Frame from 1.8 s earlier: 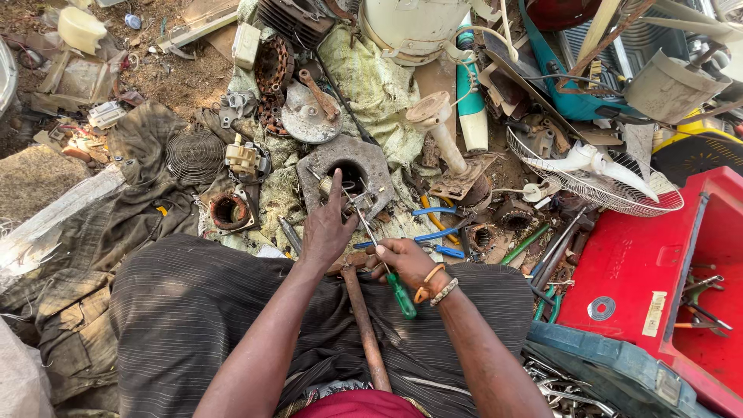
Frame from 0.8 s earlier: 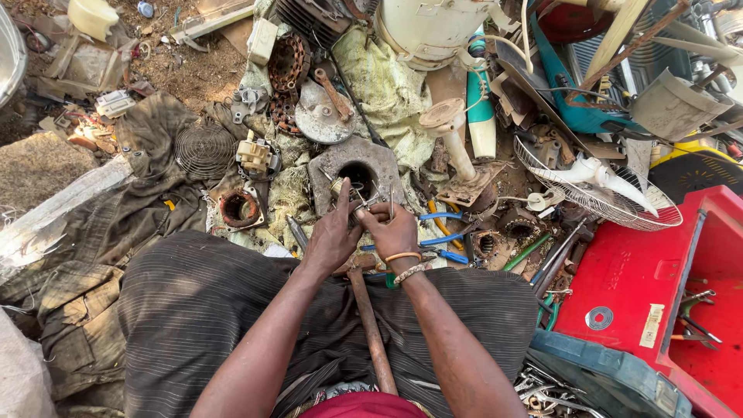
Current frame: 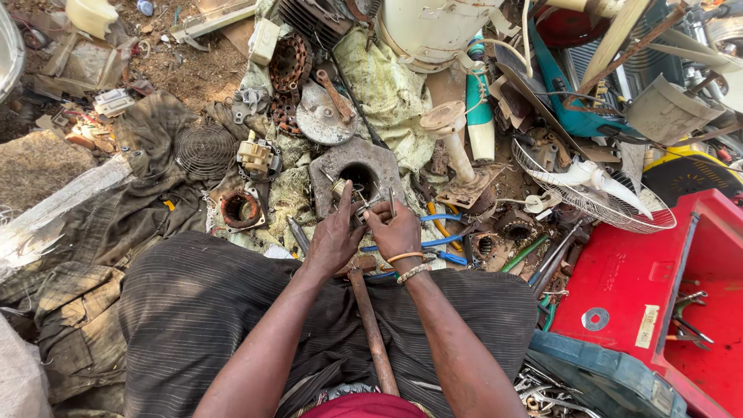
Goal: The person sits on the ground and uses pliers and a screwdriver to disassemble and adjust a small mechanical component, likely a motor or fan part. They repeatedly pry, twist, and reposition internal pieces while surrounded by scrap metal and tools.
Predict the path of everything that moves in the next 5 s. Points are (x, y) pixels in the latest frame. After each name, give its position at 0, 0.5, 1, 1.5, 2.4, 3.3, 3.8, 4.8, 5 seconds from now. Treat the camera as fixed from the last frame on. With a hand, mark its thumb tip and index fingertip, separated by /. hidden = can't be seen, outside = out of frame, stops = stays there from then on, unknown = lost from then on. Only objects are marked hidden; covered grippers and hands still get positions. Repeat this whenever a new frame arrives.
green-handled screwdriver: (394, 238) (391, 231) (393, 230) (393, 231) (390, 221) (386, 217) (388, 217) (391, 217) (396, 218)
left hand: (366, 227)/(346, 178) (363, 228)/(345, 179) (364, 228)/(355, 200) stops

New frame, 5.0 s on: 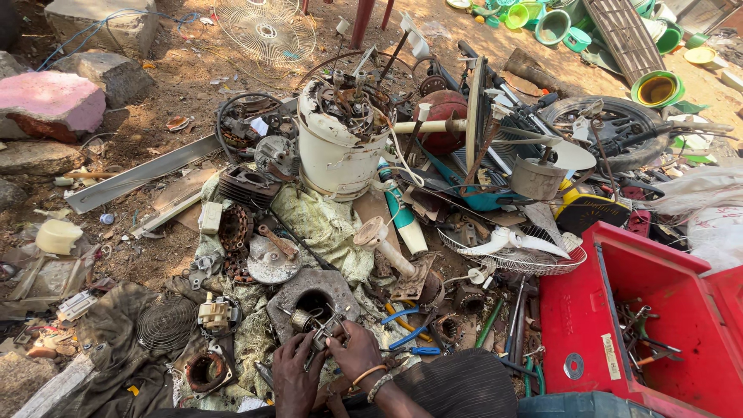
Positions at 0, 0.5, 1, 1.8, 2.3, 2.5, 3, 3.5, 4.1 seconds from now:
green-handled screwdriver: (351, 340) (351, 341) (350, 343) (350, 345) (352, 355) (352, 358) (355, 361) (354, 364) (352, 369)
right hand: (328, 341)/(337, 339) (328, 337)/(335, 340) (330, 338)/(334, 341) (327, 340)/(334, 339) (327, 339)/(332, 339) (327, 339)/(331, 345) (327, 338)/(333, 348) (329, 338)/(329, 347) (326, 340)/(326, 349)

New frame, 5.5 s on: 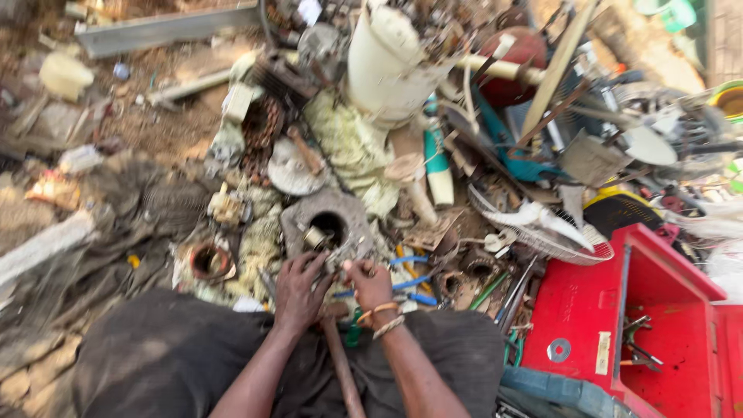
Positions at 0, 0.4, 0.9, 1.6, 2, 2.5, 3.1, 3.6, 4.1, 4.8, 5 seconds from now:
green-handled screwdriver: (359, 296) (386, 320) (429, 313) (436, 348) (417, 355) (412, 338) (416, 332) (421, 305) (427, 299) (459, 268) (429, 287)
small motor rotor with metal bracket: (327, 247) (325, 250) (328, 248) (328, 248) (328, 253) (327, 243) (323, 243) (306, 248) (307, 247) (316, 259) (317, 261)
left hand: (330, 278)/(325, 252) (333, 278)/(315, 247) (315, 271)/(301, 252) (337, 326)/(332, 310) (351, 283)/(331, 232) (351, 269)/(336, 230) (353, 266)/(334, 231) (337, 254)/(320, 228) (341, 256)/(318, 232) (333, 279)/(340, 264) (313, 280)/(334, 270)
right hand: (347, 263)/(347, 274) (363, 283)/(361, 299) (403, 292)/(398, 295) (408, 336)/(406, 315) (405, 337)/(399, 326) (399, 338)/(398, 325) (413, 332)/(416, 323) (422, 298)/(423, 293) (422, 292)/(427, 280) (450, 273)/(445, 270) (431, 272)/(432, 267)

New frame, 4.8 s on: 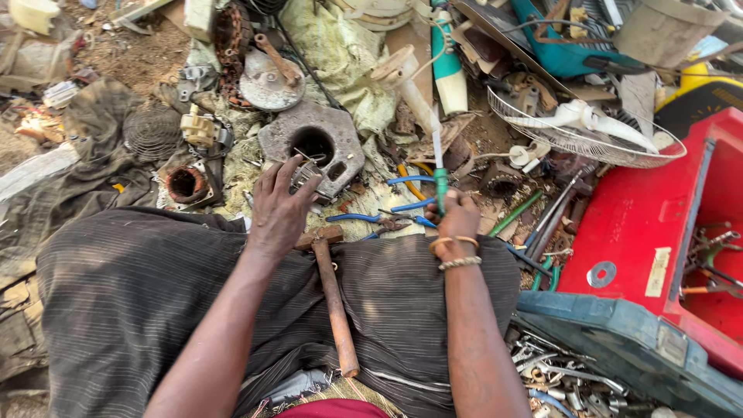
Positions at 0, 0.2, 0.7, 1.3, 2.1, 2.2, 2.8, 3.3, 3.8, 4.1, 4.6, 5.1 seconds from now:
green-handled screwdriver: (440, 172) (406, 195) (406, 195) (406, 195) (406, 195) (406, 195) (406, 195) (406, 195) (424, 202) (423, 208) (382, 223) (371, 227)
small motor rotor with metal bracket: (298, 179) (301, 182) (300, 183) (331, 178) (333, 177) (332, 176) (333, 168) (336, 172) (326, 169) (323, 166) stops
left hand: (311, 196)/(317, 179) (292, 198)/(314, 187) (315, 209)/(299, 192) (335, 199)/(328, 189) (334, 200)/(334, 200) (333, 201)/(333, 204) (329, 182)/(335, 184) (327, 181)/(332, 176) (324, 180)/(324, 159) (336, 191)/(333, 162) (342, 194)/(338, 160) (339, 186)/(337, 155)
right hand: (450, 192)/(445, 189) (430, 193)/(433, 188) (366, 205)/(366, 208) (350, 196)/(346, 215) (340, 201)/(345, 201) (334, 201)/(343, 197) (350, 190)/(353, 188) (343, 190)/(345, 191) (428, 206)/(431, 205) (429, 221)/(433, 222) (395, 238)/(390, 230) (386, 234)/(377, 236)

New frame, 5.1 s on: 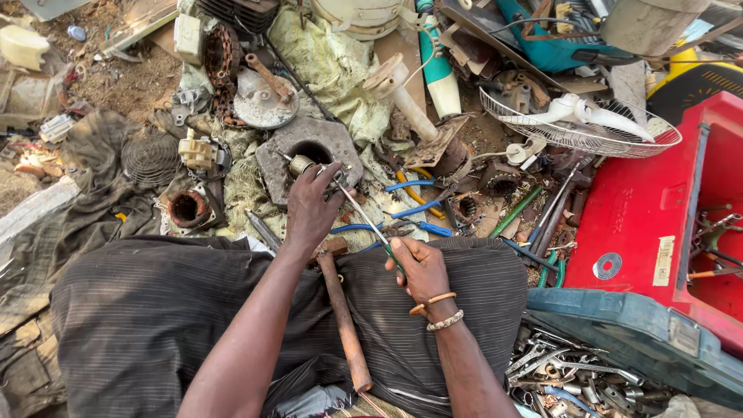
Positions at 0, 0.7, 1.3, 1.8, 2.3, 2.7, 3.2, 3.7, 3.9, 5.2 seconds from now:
green-handled screwdriver: (378, 236) (386, 226) (386, 221) (395, 224) (392, 225) (390, 225) (392, 218) stops
left hand: (342, 195)/(338, 164) (347, 192)/(334, 163) (347, 187)/(331, 160) (346, 183)/(331, 162) stops
right hand: (394, 241)/(385, 243) (412, 241)/(419, 236) (419, 236)/(417, 240) (430, 238)/(421, 239) (426, 236)/(418, 234) (426, 233)/(412, 249) (424, 236)/(427, 232) (425, 238)/(420, 241) (419, 240)/(418, 239) (417, 230)/(417, 236)

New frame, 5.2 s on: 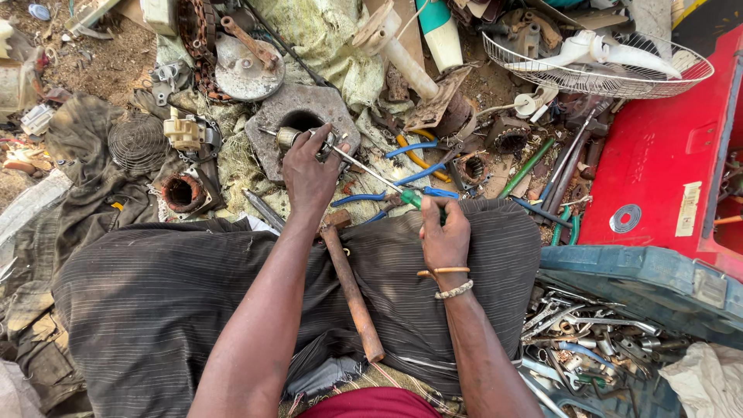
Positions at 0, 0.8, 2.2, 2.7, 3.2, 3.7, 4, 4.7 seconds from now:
left hand: (348, 150)/(330, 128) (349, 151)/(328, 124) (354, 145)/(332, 125) (351, 144)/(330, 122) (336, 156)/(313, 118) (334, 157)/(298, 118) (334, 157)/(303, 122) (347, 148)/(310, 128)
right hand: (425, 198)/(426, 204) (429, 203)/(424, 206) (433, 193)/(434, 203) (427, 192)/(428, 196) (435, 194)/(438, 191) (436, 195)/(431, 200) (431, 199)/(438, 194) (444, 203)/(440, 198)

